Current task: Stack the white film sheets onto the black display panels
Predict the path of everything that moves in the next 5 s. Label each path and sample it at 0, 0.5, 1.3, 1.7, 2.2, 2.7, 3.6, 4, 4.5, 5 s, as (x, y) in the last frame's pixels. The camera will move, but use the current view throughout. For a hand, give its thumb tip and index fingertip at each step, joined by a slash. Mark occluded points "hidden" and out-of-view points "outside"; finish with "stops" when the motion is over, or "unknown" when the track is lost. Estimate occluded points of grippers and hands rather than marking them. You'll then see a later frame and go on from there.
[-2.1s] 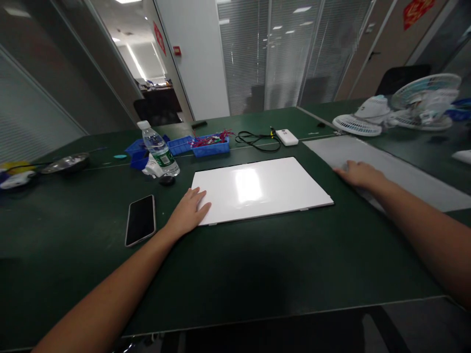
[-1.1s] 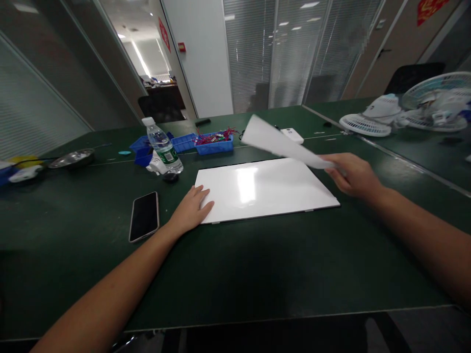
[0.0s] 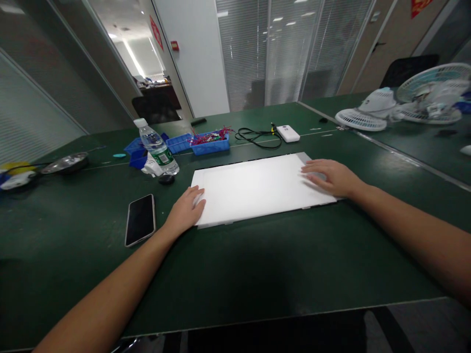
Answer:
right hand: (307, 179)/(299, 176) (316, 165)/(315, 167) (311, 169)/(308, 169) (312, 169)/(309, 168) (311, 170)/(307, 169) (310, 170)/(307, 171) (310, 171)/(308, 172) (309, 171)/(307, 172) (309, 171)/(308, 171) (320, 155)/(308, 159)

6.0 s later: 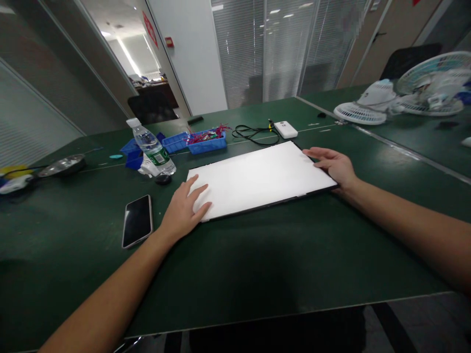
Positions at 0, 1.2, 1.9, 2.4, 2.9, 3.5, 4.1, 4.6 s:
black display panel: (265, 206) (317, 216) (360, 195) (356, 192) (330, 189) (261, 186) (255, 180) (257, 209)
translucent white film sheet: (255, 178) (317, 187) (369, 172) (370, 159) (376, 152) (372, 151) (368, 149) (328, 81)
left hand: (209, 203)/(207, 188) (263, 197)/(258, 199) (317, 167)/(318, 169) (314, 170)/(333, 163) (286, 191)/(303, 183) (228, 218)/(245, 200) (216, 201)/(213, 188) (213, 197)/(206, 185)

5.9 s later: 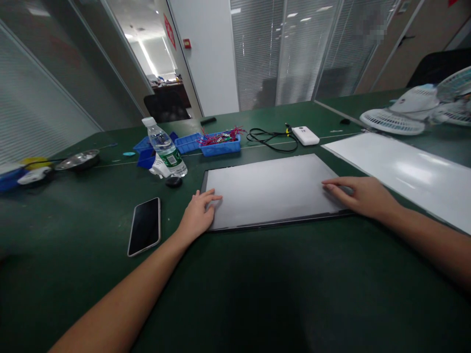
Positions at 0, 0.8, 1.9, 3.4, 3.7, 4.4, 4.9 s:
glossy white film sheet: (405, 173) (405, 168) (307, 188) (268, 190) stops
translucent white film sheet: hidden hidden (410, 175) (410, 175) (410, 175) (409, 170) (327, 142)
right hand: (329, 188)/(322, 186) (366, 171)/(380, 170) (323, 211)/(304, 195) (332, 189)/(324, 186) (351, 173)/(355, 162) (370, 171)/(387, 171) (361, 169)/(363, 158)

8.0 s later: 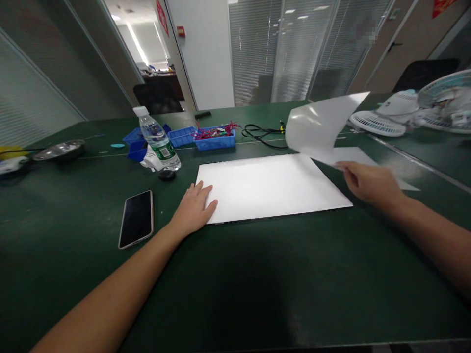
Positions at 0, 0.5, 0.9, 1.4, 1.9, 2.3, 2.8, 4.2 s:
translucent white film sheet: (327, 127) (289, 183) (279, 184) (268, 187) (265, 186) (265, 186) (264, 186) (270, 181)
left hand: (215, 201)/(210, 188) (215, 195)/(210, 188) (215, 203)/(210, 187) (214, 200)/(209, 187) (204, 201)/(208, 187) (210, 198)/(208, 187) (208, 198)/(207, 188) (238, 226)/(240, 203)
right hand: (343, 173)/(335, 165) (309, 209)/(291, 203) (324, 190)/(310, 173) (333, 171)/(330, 170) (328, 176)/(322, 172) (325, 177)/(321, 172) (324, 177)/(319, 171) (333, 175)/(333, 161)

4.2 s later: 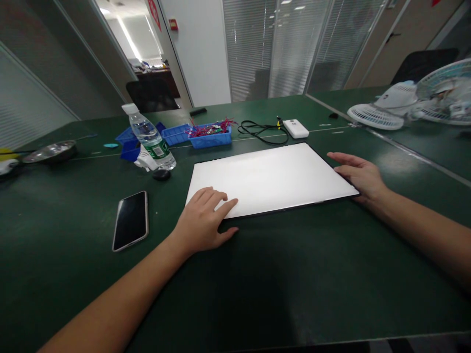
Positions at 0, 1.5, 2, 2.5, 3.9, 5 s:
black display panel: (280, 210) (309, 239) (381, 244) (397, 217) (261, 185) (214, 180)
translucent white film sheet: (263, 179) (312, 201) (398, 209) (414, 185) (396, 158) (296, 169)
left hand: (234, 225)/(236, 202) (254, 224)/(263, 221) (327, 206)/(338, 203) (353, 191)/(378, 190) (229, 221)/(245, 206) (237, 212)/(239, 197)

